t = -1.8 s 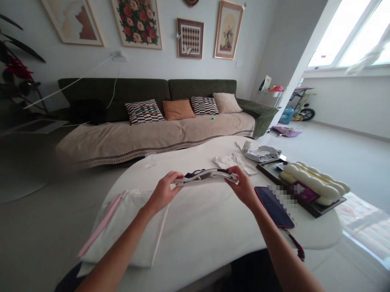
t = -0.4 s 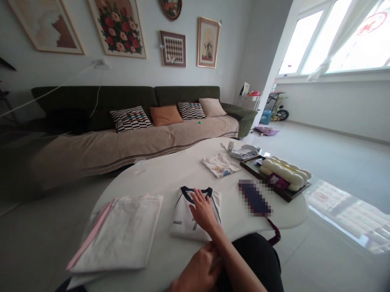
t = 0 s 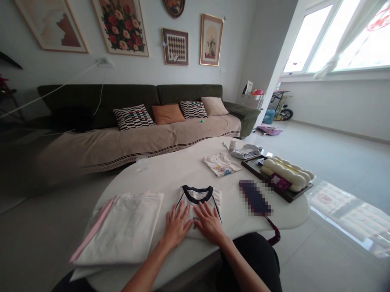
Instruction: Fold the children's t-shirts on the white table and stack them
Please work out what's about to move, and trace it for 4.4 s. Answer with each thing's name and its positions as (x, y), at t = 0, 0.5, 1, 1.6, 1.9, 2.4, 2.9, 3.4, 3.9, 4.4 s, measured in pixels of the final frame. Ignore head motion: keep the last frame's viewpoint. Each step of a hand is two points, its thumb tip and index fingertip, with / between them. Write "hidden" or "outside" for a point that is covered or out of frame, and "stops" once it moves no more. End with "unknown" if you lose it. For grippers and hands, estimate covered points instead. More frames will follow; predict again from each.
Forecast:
white jersey t-shirt with navy collar: (197, 211) (200, 216) (208, 211) (224, 159) (221, 164) stops
white t-shirt with pink print: (124, 229) (124, 229) (124, 229) (124, 229) (124, 229) (124, 229) (124, 229) (138, 225) (135, 226) (131, 228)
left hand: (191, 220)/(190, 206) (182, 218)/(179, 211) (193, 207)/(192, 195) (215, 162)/(209, 155) (217, 167)/(209, 162) (184, 198)/(186, 191) (154, 258)/(155, 244) (126, 210)/(134, 202) (127, 203)/(132, 205) (123, 291)/outside
right hand: (197, 221)/(195, 206) (220, 221)/(223, 216) (220, 200)/(218, 202) (233, 155)/(233, 152) (222, 160)/(225, 154) (208, 181)/(207, 173) (171, 254)/(165, 241) (159, 256)/(154, 245) (161, 261)/(154, 252) (145, 260)/(133, 246)

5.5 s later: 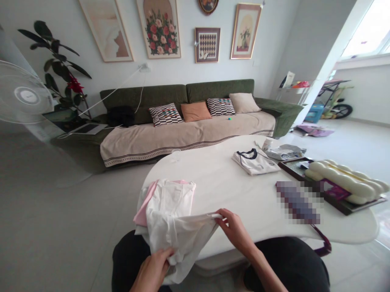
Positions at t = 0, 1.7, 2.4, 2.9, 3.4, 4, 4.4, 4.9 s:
white t-shirt with pink print: (177, 231) (215, 142) (221, 207) (221, 207) (220, 205) (217, 205) (221, 203) (218, 207)
left hand: (165, 265)/(177, 254) (160, 149)/(152, 155) (176, 244)/(179, 249) (222, 191)/(220, 182) (221, 193)/(218, 182) (221, 192)/(216, 186) (221, 193)/(217, 182) unknown
right hand: (218, 219)/(215, 221) (298, 150)/(294, 146) (295, 246)/(285, 240) (264, 194)/(261, 197) (240, 172)/(241, 174) (230, 188)/(221, 179) (257, 167)/(257, 164) (231, 174)/(234, 169)

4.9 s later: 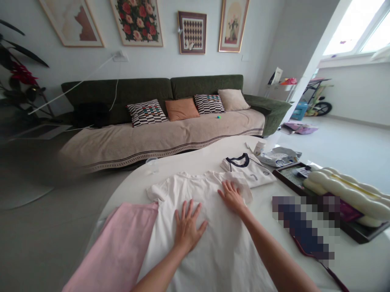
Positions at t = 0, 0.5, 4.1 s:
white t-shirt with pink print: (204, 234) (203, 230) (232, 229)
right hand: (219, 191)/(223, 182) (217, 188)/(221, 178) (282, 265)/(281, 251)

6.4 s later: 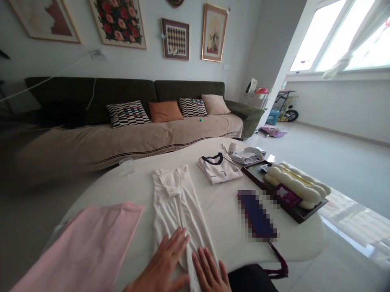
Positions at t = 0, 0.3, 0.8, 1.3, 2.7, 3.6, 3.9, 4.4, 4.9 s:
white t-shirt with pink print: (182, 219) (171, 233) (163, 257) outside (167, 232) (152, 228) (155, 260) (169, 246) (170, 247)
left hand: (182, 262)/(188, 233) outside/(181, 273) outside outside (174, 220)/(174, 203) (138, 204)/(141, 191) outside/(148, 283) (170, 226)/(174, 213) outside/(186, 265)
right hand: (206, 276)/(193, 257) (211, 282)/(190, 261) outside/(185, 285) outside (177, 210)/(179, 197) (195, 196)/(193, 191) (214, 266)/(205, 259) outside (217, 240)/(210, 234)

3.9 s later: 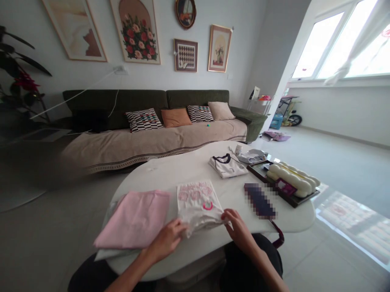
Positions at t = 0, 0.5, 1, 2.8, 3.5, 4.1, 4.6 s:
white t-shirt with pink print: (200, 206) (200, 211) (201, 210) (238, 155) (229, 160) (227, 164) (227, 164)
left hand: (181, 238)/(189, 231) (194, 205)/(196, 197) (210, 244)/(209, 229) unknown
right hand: (230, 225)/(223, 220) (173, 260)/(173, 243) (230, 215)/(224, 212) (251, 155)/(248, 154) (226, 173)/(224, 167) (198, 236)/(197, 222) (198, 236)/(197, 221)

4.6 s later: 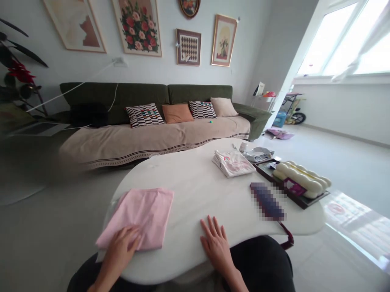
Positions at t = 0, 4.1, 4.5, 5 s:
pink t-shirt with colorful print: (140, 217) (194, 138) (200, 178) (201, 217)
left hand: (138, 235)/(139, 227) (118, 98)/(117, 97) (143, 209)/(147, 208) (175, 231)/(181, 229)
right hand: (203, 237)/(202, 221) (285, 97)/(274, 99) (263, 197)/(259, 193) (262, 235)/(249, 222)

